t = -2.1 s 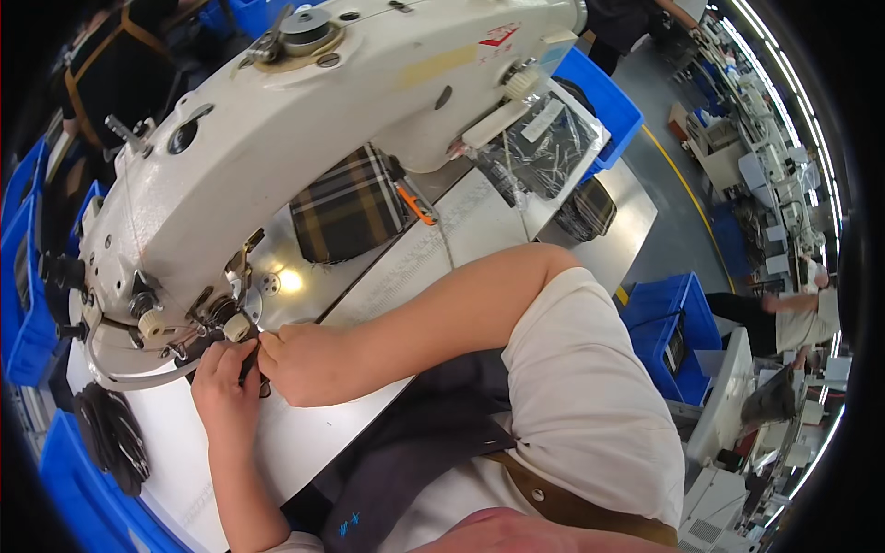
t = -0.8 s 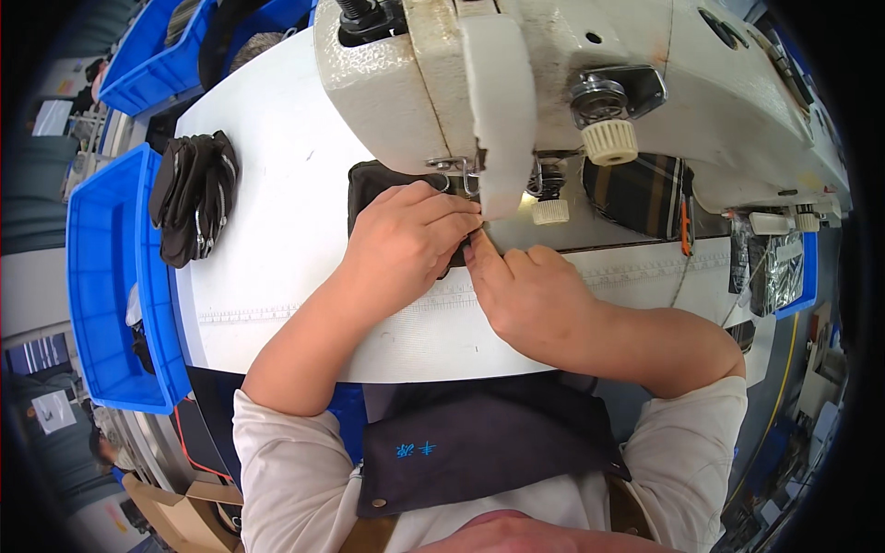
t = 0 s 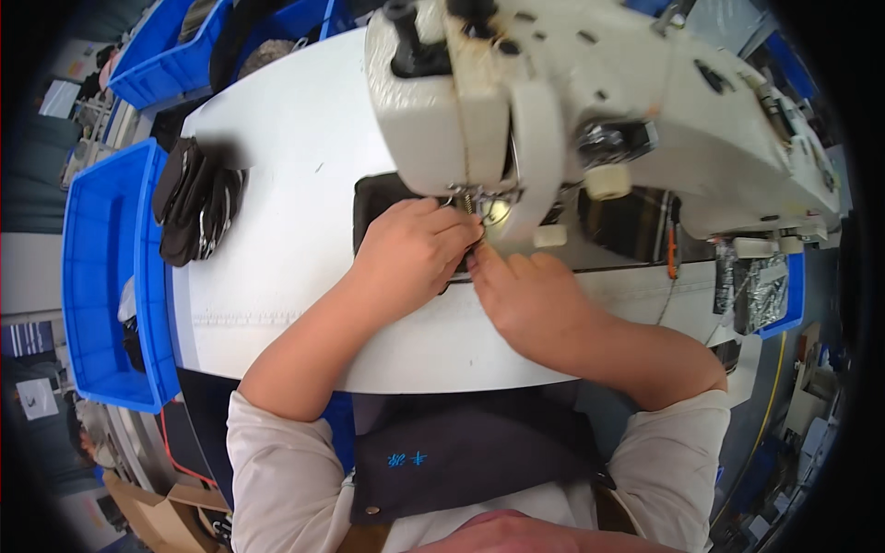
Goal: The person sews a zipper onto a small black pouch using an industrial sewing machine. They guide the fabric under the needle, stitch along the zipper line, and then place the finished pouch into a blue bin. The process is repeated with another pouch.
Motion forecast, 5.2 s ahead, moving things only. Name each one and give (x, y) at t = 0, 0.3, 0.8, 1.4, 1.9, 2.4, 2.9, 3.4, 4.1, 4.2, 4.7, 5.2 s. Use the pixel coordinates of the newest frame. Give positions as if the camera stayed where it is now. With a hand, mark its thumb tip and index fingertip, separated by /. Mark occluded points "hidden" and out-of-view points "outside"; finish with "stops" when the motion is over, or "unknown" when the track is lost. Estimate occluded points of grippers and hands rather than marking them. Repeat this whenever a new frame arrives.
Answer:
left hand: (458, 249)/(475, 230) (463, 247)/(477, 225) (459, 268)/(465, 256) (457, 251)/(475, 229) (448, 250)/(463, 233) (452, 254)/(472, 236) (461, 251)/(471, 234) (466, 248)/(477, 231) (464, 247)/(469, 230) (463, 248)/(468, 231) (464, 243)/(470, 225) (461, 241)/(470, 225)
right hand: (500, 292)/(488, 263) (493, 288)/(486, 263) (506, 297)/(492, 268) (496, 286)/(484, 262) (486, 281)/(484, 268) (494, 284)/(488, 269) (500, 280)/(490, 263) (503, 285)/(489, 260) (502, 283)/(486, 255) (502, 283)/(486, 255) (502, 275)/(489, 251) (504, 271)/(480, 242)

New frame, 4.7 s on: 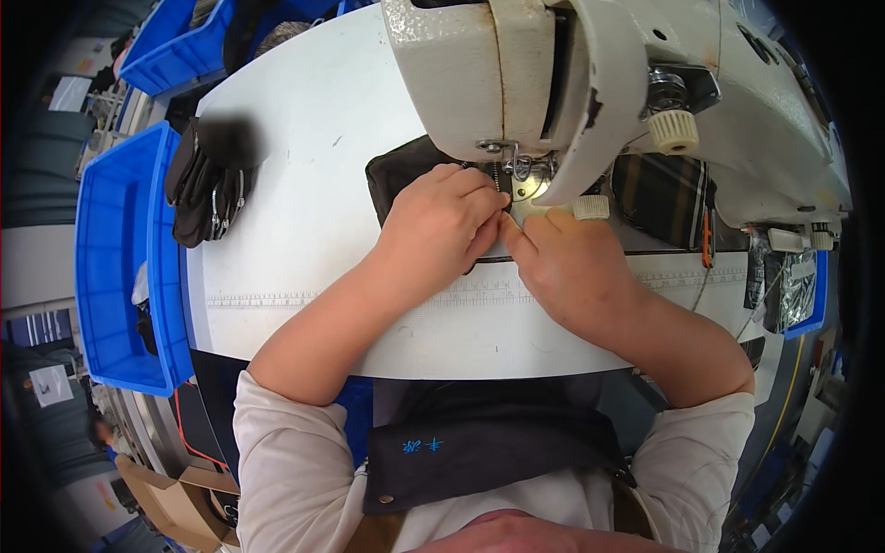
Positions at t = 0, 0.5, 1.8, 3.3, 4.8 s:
black zippered pouch: (405, 170) (403, 170) (398, 173) (396, 181) (403, 196)
right hand: (531, 257)/(518, 230) (533, 253)/(509, 221) (536, 243)/(522, 218) (560, 226)/(551, 209) (550, 226)/(548, 223)

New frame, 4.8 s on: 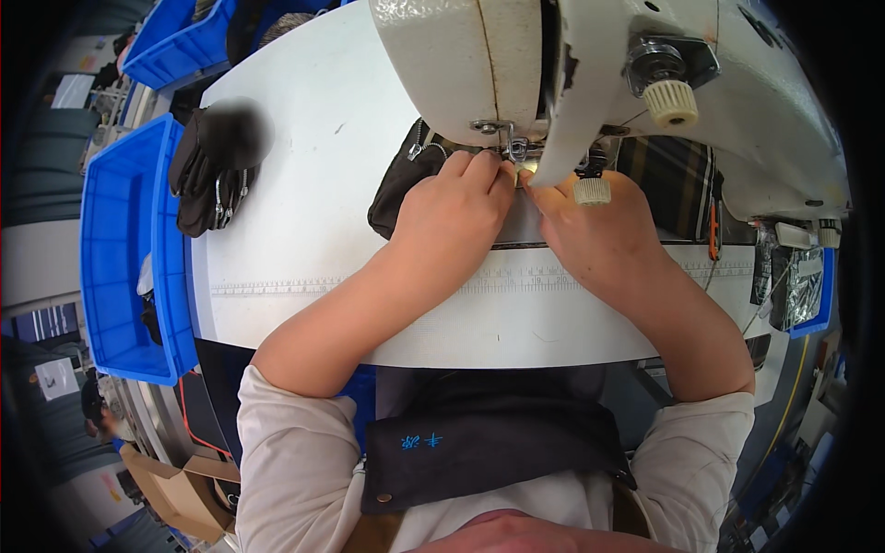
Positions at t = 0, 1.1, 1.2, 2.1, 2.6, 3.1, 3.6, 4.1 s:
black zippered pouch: (405, 184) (467, 236) (469, 239) (448, 224) (449, 223) (452, 224) (453, 210) (446, 164)
left hand: (490, 199)/(496, 178) (483, 191)/(496, 176) (483, 197)/(496, 180) (455, 167)/(442, 141) (443, 159)/(432, 135) (445, 160)/(433, 128) (424, 143)/(423, 123) (488, 232)/(500, 207)
right hand: (555, 215)/(552, 211) (515, 247)/(515, 242) (518, 248)/(520, 245) (520, 242)/(512, 234) (526, 251)/(517, 230) (524, 252)/(520, 230) (526, 237)/(520, 215) (545, 212)/(529, 188)

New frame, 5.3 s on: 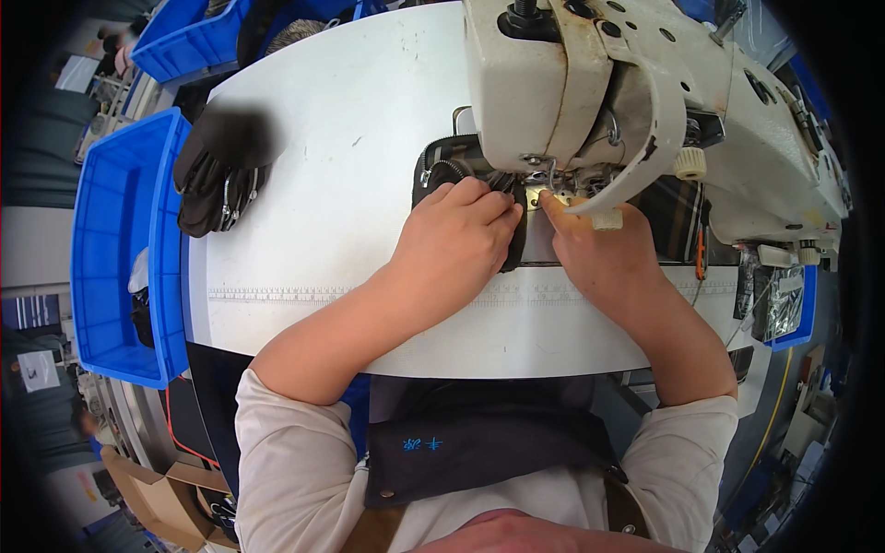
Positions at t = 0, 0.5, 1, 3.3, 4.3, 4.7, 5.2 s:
black zippered pouch: (205, 169) (205, 169) (205, 169) (205, 169) (332, 194) (398, 256) (425, 334)
plaid fabric panel: (664, 218) (664, 218) (664, 218) (664, 218) (656, 176) (577, 259) (534, 271)
left hand: (495, 235)/(512, 213) (503, 223)/(509, 194) (500, 216)/(508, 197) (186, 198)/(189, 189) (250, 230)/(264, 218) (342, 294)/(279, 231) (394, 372)/(371, 313)
right hand: (565, 225)/(552, 202) (566, 229)/(549, 197) (563, 236)/(547, 199) (539, 232)/(530, 209) (648, 183)/(651, 185) (573, 292)/(577, 287) (423, 364)/(438, 322)

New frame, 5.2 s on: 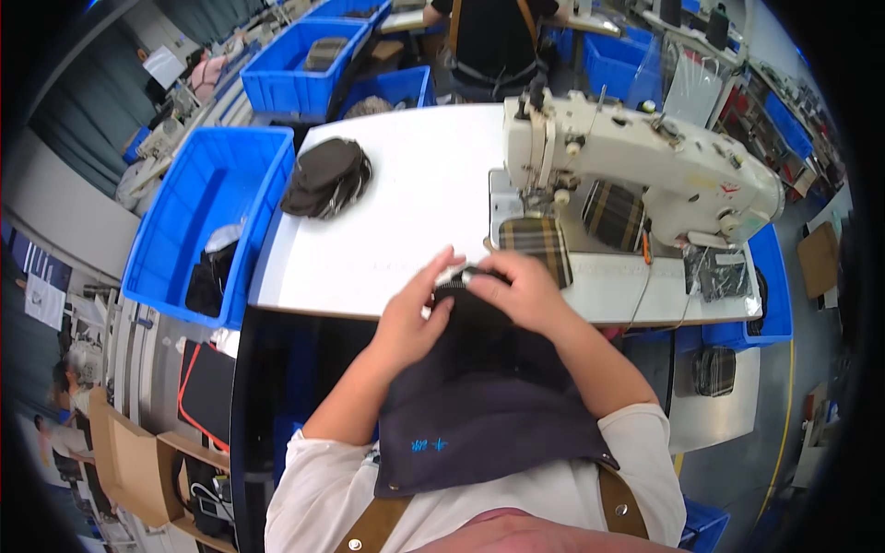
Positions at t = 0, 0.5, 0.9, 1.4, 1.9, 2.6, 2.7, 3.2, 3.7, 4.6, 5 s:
black zippered pouch: (463, 297) (480, 336) (488, 336) (501, 334) (512, 356) (477, 328) (481, 333) (501, 322) (489, 283) (477, 260) (478, 257)
plaid fabric panel: (535, 249) (535, 249) (535, 249) (535, 249) (535, 249) (535, 249) (535, 249) (535, 249) (508, 248) (515, 240) (511, 266)
left hand: (445, 306)/(446, 246) (469, 312)/(472, 333) (482, 316)/(480, 331) (468, 323)/(469, 335) (496, 339)/(490, 345) (436, 279)/(457, 291) (440, 279)/(469, 305) (506, 287)/(507, 291) (470, 223)/(472, 235) (508, 220)/(503, 218) (506, 221)/(499, 222)
right hand: (469, 286)/(477, 275) (485, 321)/(478, 317) (490, 312)/(493, 321) (520, 281)/(521, 300) (501, 329)/(512, 339) (509, 336)/(494, 337) (510, 327)/(502, 334) (522, 304)/(526, 309) (527, 267)/(519, 244) (528, 276)/(524, 271) (517, 266)/(515, 260)

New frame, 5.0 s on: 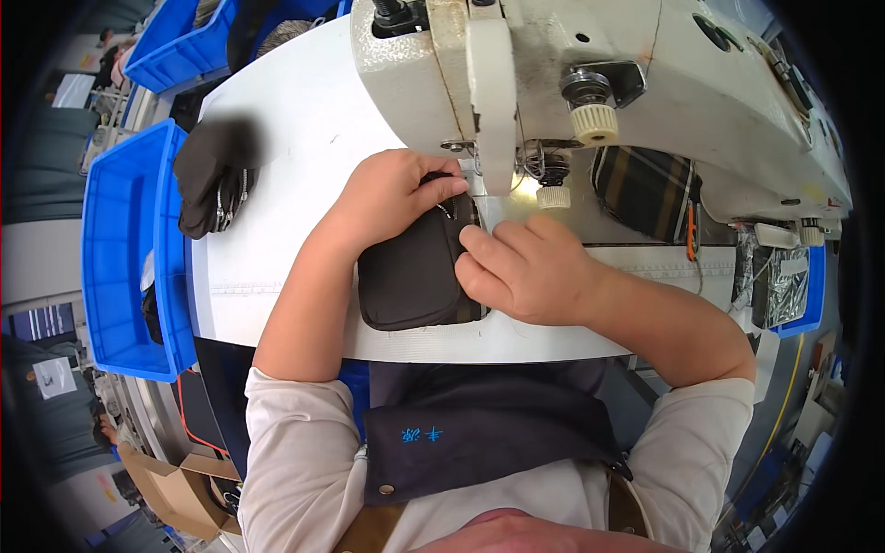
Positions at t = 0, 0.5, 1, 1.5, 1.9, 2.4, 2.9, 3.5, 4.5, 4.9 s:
black zippered pouch: (418, 263) (422, 266) (429, 267) (428, 268) (428, 266) (428, 267) (428, 267) (429, 268) (429, 252) (435, 206)
plaid fabric panel: (470, 276) (476, 217) hidden hidden hidden hidden hidden hidden hidden hidden
left hand: (460, 185)/(453, 182) (453, 195)/(450, 188) (460, 190)/(454, 176) (461, 188)/(457, 171) (460, 196)/(444, 170) (462, 200)/(448, 180) (462, 194)/(454, 174) (463, 191)/(456, 167) (469, 180)/(459, 159) (479, 122)/(482, 95)
right hand: (482, 269)/(476, 266) (502, 291)/(494, 281) (502, 291)/(503, 279) (501, 292)/(501, 279) (503, 297)/(499, 281) (506, 299)/(501, 282) (503, 298)/(501, 282) (502, 299)/(501, 284) (509, 278)/(500, 266) (518, 240)/(503, 218)

